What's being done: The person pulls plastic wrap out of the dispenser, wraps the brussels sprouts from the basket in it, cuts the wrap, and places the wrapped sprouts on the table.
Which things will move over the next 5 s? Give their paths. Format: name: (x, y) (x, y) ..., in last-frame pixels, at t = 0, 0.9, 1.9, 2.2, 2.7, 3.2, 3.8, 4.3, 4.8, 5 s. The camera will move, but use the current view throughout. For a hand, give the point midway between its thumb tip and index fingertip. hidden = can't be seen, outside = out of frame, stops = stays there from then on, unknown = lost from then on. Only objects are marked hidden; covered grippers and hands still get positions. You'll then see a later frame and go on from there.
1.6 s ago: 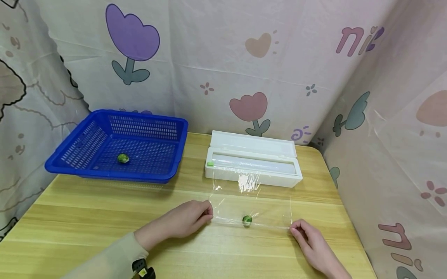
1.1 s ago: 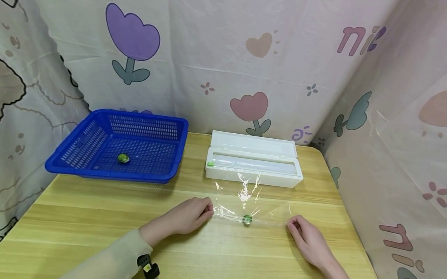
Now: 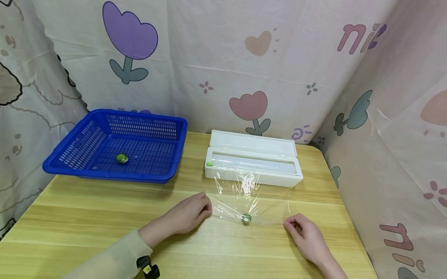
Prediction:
green brussels sprout: (247, 219) (247, 219) (247, 219) (247, 219) (247, 221) (248, 220) (247, 215) (246, 212) (248, 209) (249, 209)
left hand: (205, 216) (203, 217) (217, 213) (227, 216) (241, 226) (243, 223) (243, 220) (243, 217) (245, 213) (245, 212)
right hand: (283, 227) (283, 227) (271, 227) (262, 226) (246, 227) (243, 225) (243, 220) (244, 215) stops

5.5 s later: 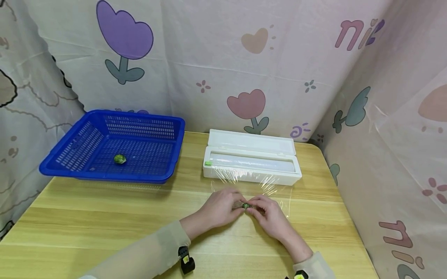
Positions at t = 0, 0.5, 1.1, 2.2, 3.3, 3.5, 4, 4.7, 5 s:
green brussels sprout: (246, 205) (246, 203) (246, 200) (245, 193) stops
left hand: (242, 209) (241, 208) (241, 201) (242, 197) (236, 194) (233, 189) (215, 166) (206, 158) (207, 158)
right hand: (242, 210) (242, 206) (241, 202) (241, 197) stops

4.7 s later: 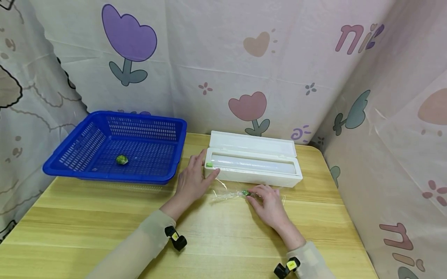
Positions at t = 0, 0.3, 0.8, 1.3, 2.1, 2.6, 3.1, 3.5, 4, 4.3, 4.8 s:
clear plastic wrap sheet: (243, 190) (244, 191) (244, 190) (269, 198) stops
right hand: (243, 197) (243, 197) (243, 197) (244, 191) (229, 185) (212, 180) (200, 179) stops

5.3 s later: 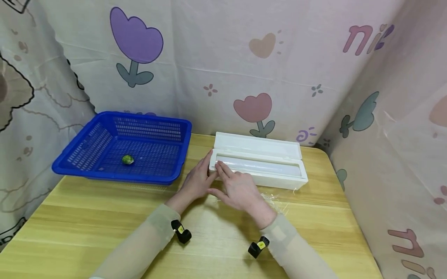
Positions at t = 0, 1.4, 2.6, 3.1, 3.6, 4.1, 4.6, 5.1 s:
green dispenser slide cutter: (217, 167) (257, 171) (289, 175) (300, 177) (302, 177) (306, 178) stops
right hand: (207, 178) (247, 182) (280, 185) (292, 187) (294, 187) (298, 188) (298, 184) (306, 183)

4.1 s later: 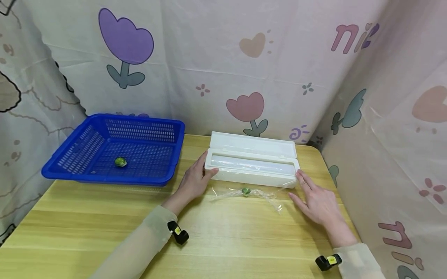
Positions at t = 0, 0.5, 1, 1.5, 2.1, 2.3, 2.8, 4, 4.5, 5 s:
clear plastic wrap sheet: (247, 191) (247, 191) (247, 191) (245, 189) (245, 187) (246, 188) (246, 189) (246, 196) (244, 199) (244, 200)
left hand: (207, 159) (208, 159) (204, 168) (207, 174) (208, 174) (209, 175) (209, 175) (204, 197) (204, 204) (203, 208)
right hand: (291, 185) (292, 181) (299, 180) (285, 183) (282, 182) (283, 182) (284, 183) (283, 208) (280, 214) (278, 218)

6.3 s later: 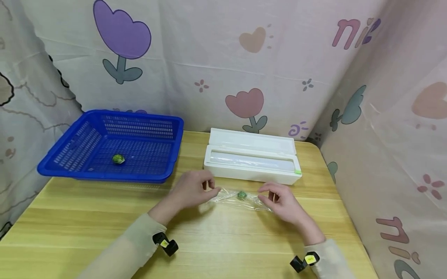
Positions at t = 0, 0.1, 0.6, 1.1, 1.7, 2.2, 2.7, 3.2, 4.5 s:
clear plastic wrap sheet: (242, 200) (241, 200) (243, 199) (243, 196) (241, 195) (242, 196) (241, 195) (241, 195) (250, 209)
left hand: (211, 192) (220, 193) (239, 196) stops
right hand: (255, 197) (251, 196) (240, 197) stops

